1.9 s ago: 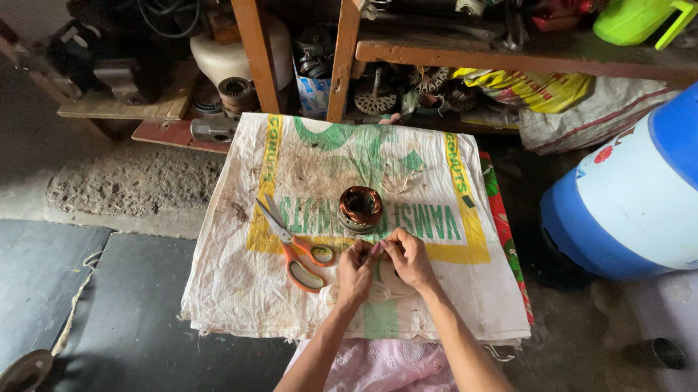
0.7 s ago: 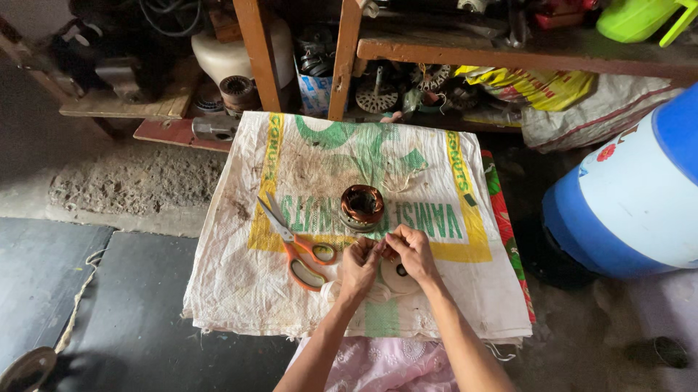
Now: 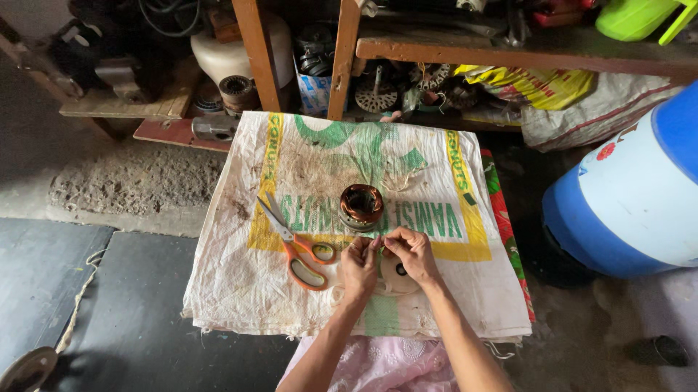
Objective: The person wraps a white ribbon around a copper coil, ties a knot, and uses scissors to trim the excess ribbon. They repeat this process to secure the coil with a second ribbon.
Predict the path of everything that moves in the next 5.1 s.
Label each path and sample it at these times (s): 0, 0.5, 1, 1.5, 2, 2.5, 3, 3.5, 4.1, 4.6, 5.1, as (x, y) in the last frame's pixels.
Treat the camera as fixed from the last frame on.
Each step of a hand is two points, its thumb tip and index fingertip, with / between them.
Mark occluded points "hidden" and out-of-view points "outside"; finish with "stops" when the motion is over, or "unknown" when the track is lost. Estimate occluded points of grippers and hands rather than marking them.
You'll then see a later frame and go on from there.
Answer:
right hand: (386, 241)/(385, 245) (392, 253)/(395, 228) (389, 246)/(389, 242) (388, 241)/(391, 248) (394, 245)/(390, 238) (387, 244)/(395, 247) (395, 232)/(393, 240) (388, 245)/(389, 242) (391, 239)/(395, 225) (388, 243)/(397, 244) (392, 243)/(399, 223)

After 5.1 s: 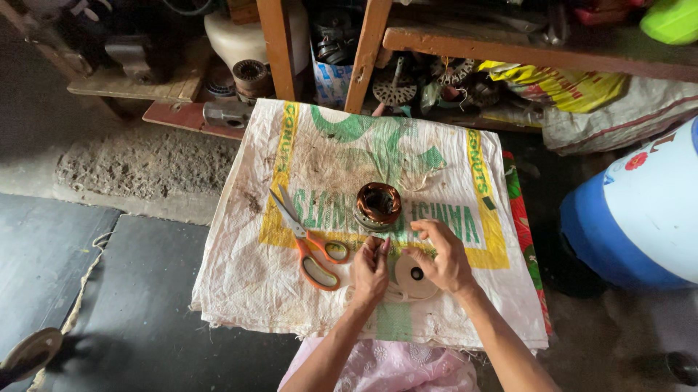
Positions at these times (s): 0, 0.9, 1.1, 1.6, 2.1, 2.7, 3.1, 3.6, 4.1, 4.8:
right hand: (406, 248)/(414, 227) (400, 237)/(409, 252) (399, 248)/(405, 234) (401, 245)/(402, 243) (399, 242)/(402, 253) (400, 252)/(402, 241) (410, 249)/(402, 241) (414, 254)/(402, 242) (402, 245)/(405, 259) (404, 250)/(405, 247)

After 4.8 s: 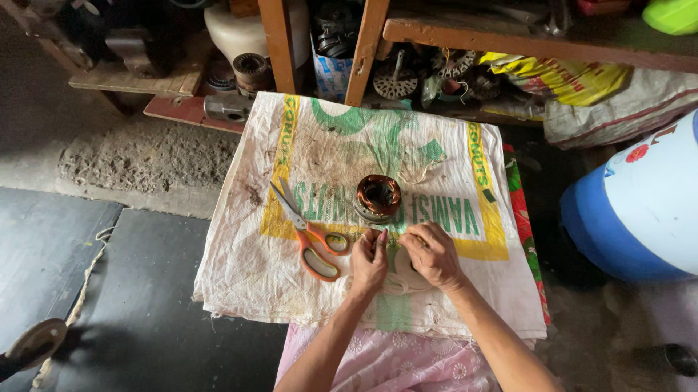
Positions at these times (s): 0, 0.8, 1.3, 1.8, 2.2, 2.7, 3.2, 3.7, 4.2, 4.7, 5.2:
left hand: (385, 233)/(385, 244) (388, 234)/(384, 243) (385, 232)/(384, 243) (388, 232)/(385, 245) (388, 233)/(386, 243) (386, 230)/(385, 244) (387, 231)/(385, 246) (388, 232)/(385, 247) (385, 232)/(382, 240) (380, 232)/(380, 242) (378, 227)/(381, 227)
right hand: (403, 241)/(404, 238) (403, 241)/(407, 249) (402, 250)/(406, 233) (411, 244)/(407, 238) (404, 242)/(408, 254) (406, 245)/(405, 241) (413, 244)/(409, 238) (411, 243)/(410, 240) (404, 237)/(407, 244) (405, 243)/(400, 235) (397, 235)/(404, 238)

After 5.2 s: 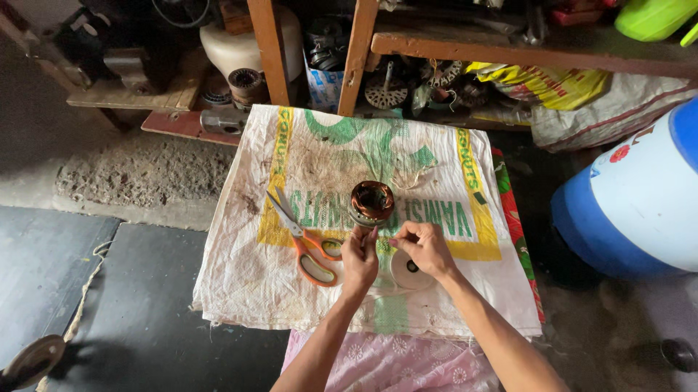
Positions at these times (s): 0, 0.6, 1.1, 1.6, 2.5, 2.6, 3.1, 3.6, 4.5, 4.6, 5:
thin wire needle: (384, 236) (384, 238) (391, 234) (381, 238) (382, 241) (383, 243) (381, 240) (406, 215) (386, 227) stops
left hand: (374, 232)/(376, 232) (378, 236)/(378, 253) (385, 231)/(382, 231) (376, 229)/(375, 236) (376, 232)/(373, 238) (377, 232)/(376, 240) (373, 227)/(375, 236) (385, 239)/(344, 173) stops
right hand: (392, 240)/(399, 243) (392, 245)/(391, 238) (393, 242)/(393, 244) (385, 242)/(390, 246) (387, 243)/(393, 249) (387, 244)/(392, 251) (387, 243)/(388, 246) (407, 216)/(405, 223) (388, 234)/(394, 240) stops

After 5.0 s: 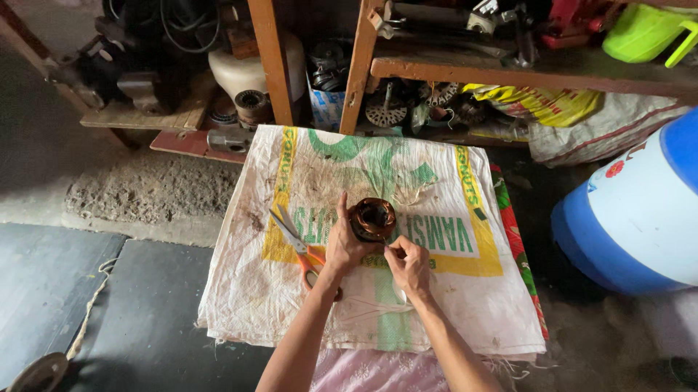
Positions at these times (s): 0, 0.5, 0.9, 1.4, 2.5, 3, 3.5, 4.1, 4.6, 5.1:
thin wire needle: (385, 243) (397, 246) (393, 243) (393, 243) (382, 246) (378, 243) (376, 241) (375, 246) (371, 243) (369, 244)
left hand: (382, 245)/(340, 191) (386, 246)/(376, 220) (385, 240)/(380, 224) (380, 236)/(380, 222) (337, 238)/(328, 222) (368, 219)/(367, 211) (376, 223)/(369, 217) (382, 226)/(369, 214) (380, 225)/(366, 212) (372, 218)/(370, 213)
right hand: (386, 247)/(393, 252) (400, 247)/(404, 255) (400, 245)/(402, 251) (398, 246)/(401, 250) (381, 248)/(387, 252) (383, 247)/(387, 250) (377, 243)/(384, 250) (376, 248)/(377, 248) (371, 243)/(377, 246) (371, 245)/(380, 246)

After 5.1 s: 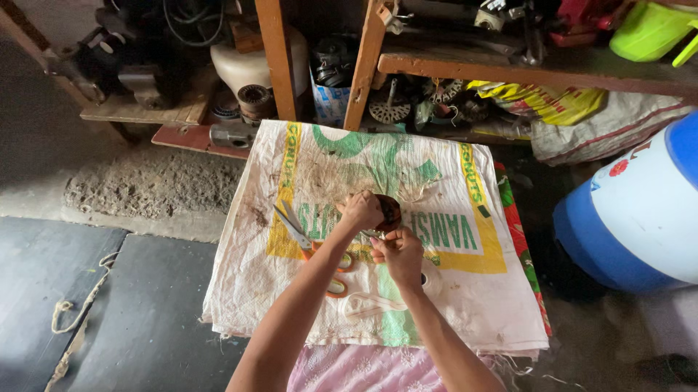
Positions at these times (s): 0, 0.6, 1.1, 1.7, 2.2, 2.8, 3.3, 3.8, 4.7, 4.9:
roll of white ribbon: (424, 280) (424, 280) (424, 280) (424, 280) (424, 280) (424, 280) (419, 284) (434, 229) (414, 240) (433, 209)
left hand: (377, 212)/(374, 207) (377, 210)/(378, 207) (374, 201)/(372, 199) (391, 206)/(368, 195) (394, 260)/(376, 250) (376, 249)/(377, 255) (386, 266)/(387, 266) (347, 250)/(339, 239) (379, 256)/(376, 252) (349, 249)/(348, 247)
right hand: (376, 239)/(384, 239) (379, 242)/(384, 246) (387, 239)/(389, 241) (393, 201)/(394, 199) (409, 168)/(408, 168) (446, 230)/(460, 221) (412, 291)/(402, 265) (443, 228)/(438, 222) (414, 238)/(412, 221) (442, 213)/(439, 204)

